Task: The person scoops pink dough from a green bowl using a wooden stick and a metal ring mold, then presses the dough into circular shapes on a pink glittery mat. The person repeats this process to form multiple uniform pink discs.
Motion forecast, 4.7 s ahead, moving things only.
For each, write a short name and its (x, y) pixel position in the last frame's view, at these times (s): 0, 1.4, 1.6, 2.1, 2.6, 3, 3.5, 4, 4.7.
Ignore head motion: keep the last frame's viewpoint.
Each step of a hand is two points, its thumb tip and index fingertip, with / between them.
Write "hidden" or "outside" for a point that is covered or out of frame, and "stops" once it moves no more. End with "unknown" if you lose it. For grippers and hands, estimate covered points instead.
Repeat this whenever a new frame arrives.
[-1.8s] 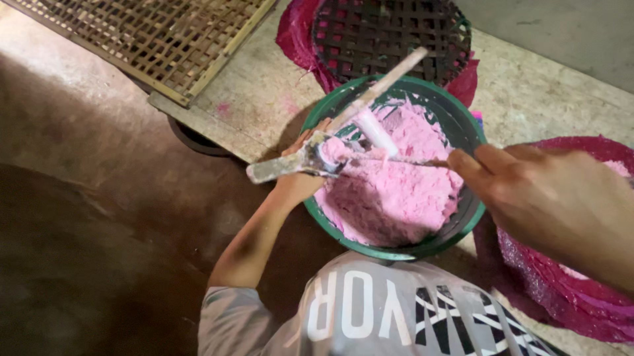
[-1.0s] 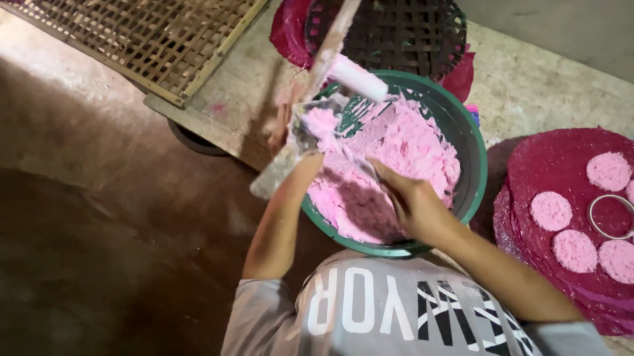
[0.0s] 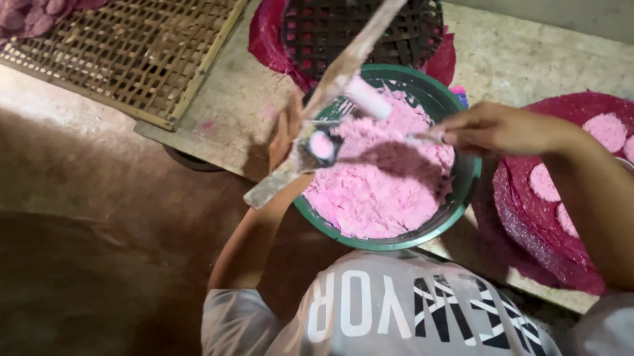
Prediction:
wooden dough press with brass barrel: (317, 136) outside outside outside outside outside outside outside outside
wooden stick: (426, 136) (416, 155) stops
dark red mesh mat with dough discs: (584, 168) (584, 168) (584, 168) (567, 175) (587, 167) (605, 169) (597, 174) stops
stack of glittery magenta mats: (575, 203) (575, 203) (575, 203) outside outside (614, 176) (566, 178) stops
left hand: (320, 137)/(295, 102) outside outside (511, 226)/(487, 191) (503, 187)/(482, 170) (506, 184)/(489, 158) (594, 97)/(603, 88) outside (584, 84)/(599, 76)
right hand: (446, 144)/(427, 142) outside outside outside outside outside outside outside outside

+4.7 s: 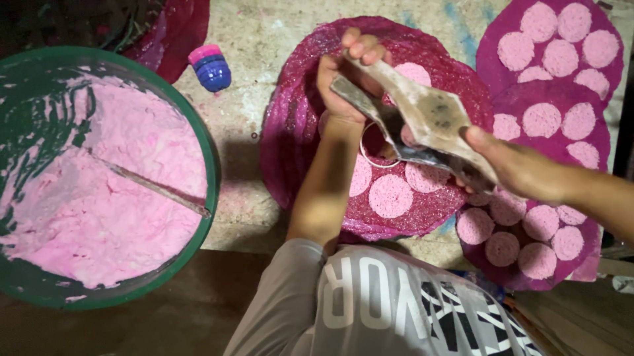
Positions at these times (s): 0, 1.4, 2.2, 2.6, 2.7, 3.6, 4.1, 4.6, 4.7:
wooden dough press with brass barrel: (424, 127) (409, 103) (506, 139) (588, 190) (595, 202) (500, 141) (454, 94) (458, 86) (452, 84)
ring mold: (380, 145) (380, 145) (389, 140) (394, 142) (404, 135) (427, 121) stops
left hand: (332, 61)/(344, 49) (329, 32)/(343, 27) (392, 146)/(380, 97) (398, 170)/(388, 107) (408, 165)/(399, 102) (449, 63)/(484, 57) (376, 17)/(393, 35) (388, 14)/(398, 32) (381, 8)/(393, 26)
right hand: (470, 133)/(457, 158) (450, 112)/(460, 160) (534, 200)/(479, 171) (594, 248)/(550, 206) (600, 256)/(560, 212) (527, 179)/(489, 198) (497, 105)/(493, 153) (501, 94)/(499, 124) (492, 94)/(489, 124)

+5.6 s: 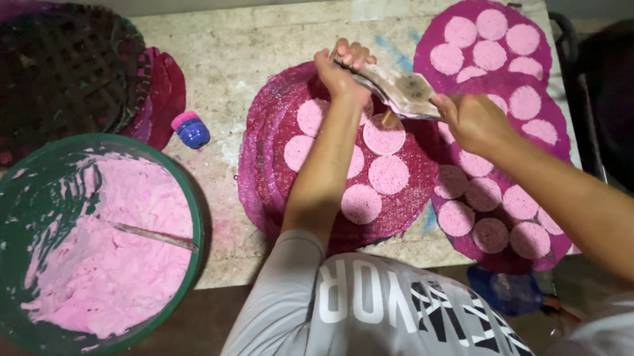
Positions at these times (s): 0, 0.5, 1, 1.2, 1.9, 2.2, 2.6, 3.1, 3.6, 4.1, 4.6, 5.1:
wooden dough press with brass barrel: (402, 96) (443, 77) (511, 159) (552, 171) (235, 86) (221, 85) (201, 105) (223, 98) stops
ring mold: (384, 134) (388, 128) (386, 126) (385, 119) (256, 245) (249, 257) (249, 257) (249, 257) (249, 257) (249, 257) (249, 257) hidden
dark red mesh mat with dough discs: (355, 156) (355, 156) (355, 156) (355, 156) (355, 156) (355, 156) (355, 156) (343, 151) (351, 153) (386, 142) (542, 41) (477, 39)
left hand: (327, 44)/(344, 52) (379, 107)/(370, 83) (381, 154)/(404, 85) (379, 152)/(388, 75) (273, 278)/(236, 244) (261, 286)/(227, 251) (235, 262)/(232, 243) (262, 163)/(257, 145) (275, 147)/(267, 137) (317, 113)/(311, 109) (449, 26)/(445, 19) (377, 19)/(372, 2)
right hand: (437, 95)/(452, 125) (481, 104)/(465, 135) (516, 200)/(481, 197) (544, 218)/(499, 208) (246, 132)/(255, 125) (210, 122)/(233, 108) (190, 147)/(206, 120) (428, 119)/(437, 110) (430, 126)/(438, 125) (480, 97)/(479, 104) outside (567, 25)/(591, 0)

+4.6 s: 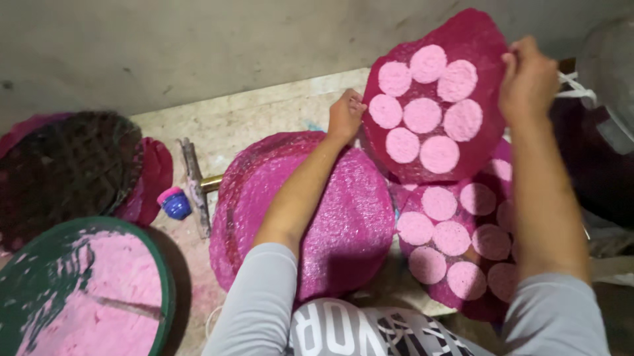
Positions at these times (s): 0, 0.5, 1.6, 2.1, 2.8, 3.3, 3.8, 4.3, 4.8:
wooden dough press with brass barrel: (197, 186) (197, 186) (197, 186) (197, 186) (194, 175) (213, 197) outside outside outside
ring mold: (215, 322) hidden hidden hidden (246, 306) (281, 278) (273, 282) stops
dark red mesh mat with dough discs: (431, 107) (387, 112) (358, 136) stops
stack of glittery magenta mats: (305, 216) (305, 216) (303, 219) (323, 222) stops
left hand: (362, 106)/(358, 101) (303, 111)/(296, 100) (244, 281)/(236, 266) (220, 298)/(210, 285) (202, 328)/(199, 325) (221, 303)/(184, 279) outside outside outside
right hand: (507, 57)/(512, 54) (462, 89)/(472, 68) (370, 217)/(378, 194) (275, 204)/(275, 186) (180, 181)/(195, 175) (235, 248)/(242, 213) outside outside outside

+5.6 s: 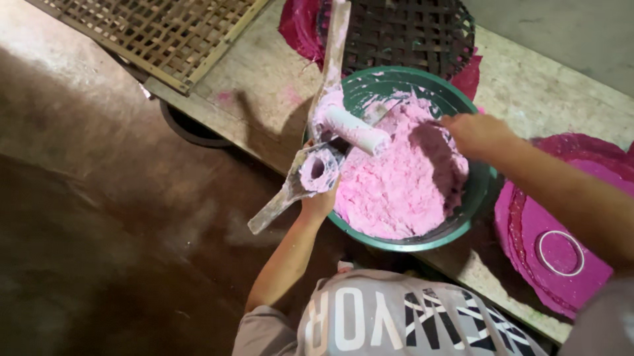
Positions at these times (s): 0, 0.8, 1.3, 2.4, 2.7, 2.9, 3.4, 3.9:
wooden dough press with brass barrel: (322, 146) (362, 159) (338, 158) (347, 164) (353, 163) (347, 164) (329, 154) (345, 156)
wooden stick: (434, 124) (443, 144) (432, 163) (418, 178) (438, 189) (424, 180) (440, 155) (435, 180)
left hand: (338, 170)/(331, 154) (371, 172)/(365, 134) (358, 174)/(348, 135) (353, 171)/(352, 139) (365, 174)/(360, 139) (354, 174)/(348, 129) (345, 155)/(327, 112) (352, 163)/(334, 119)
right hand: (453, 133)/(448, 129) (463, 154)/(451, 143) (458, 180)/(457, 172) (458, 201)/(445, 184) (427, 200)/(417, 183) (462, 205)/(452, 182) (483, 178)/(466, 163) (407, 189)/(399, 172)

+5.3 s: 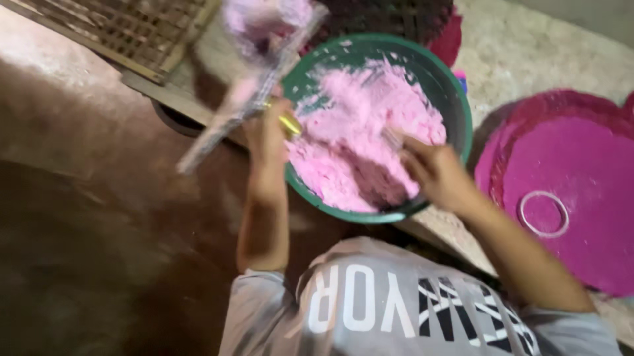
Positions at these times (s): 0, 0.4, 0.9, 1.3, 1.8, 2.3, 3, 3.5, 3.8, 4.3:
wooden dough press with brass barrel: (258, 84) (501, 172) outside outside outside outside outside outside outside outside
wooden stick: (392, 139) (366, 139) stops
left hand: (284, 102)/(281, 91) (441, 216)/(459, 204) (592, 277)/(622, 241) outside outside (577, 111)/(597, 108) (594, 97)/(614, 99) (601, 110)/(622, 108) (595, 105)/(618, 105) (593, 220)/(609, 166)
right hand: (397, 154)/(387, 126) (552, 149)/(538, 78) outside outside outside outside outside outside outside outside

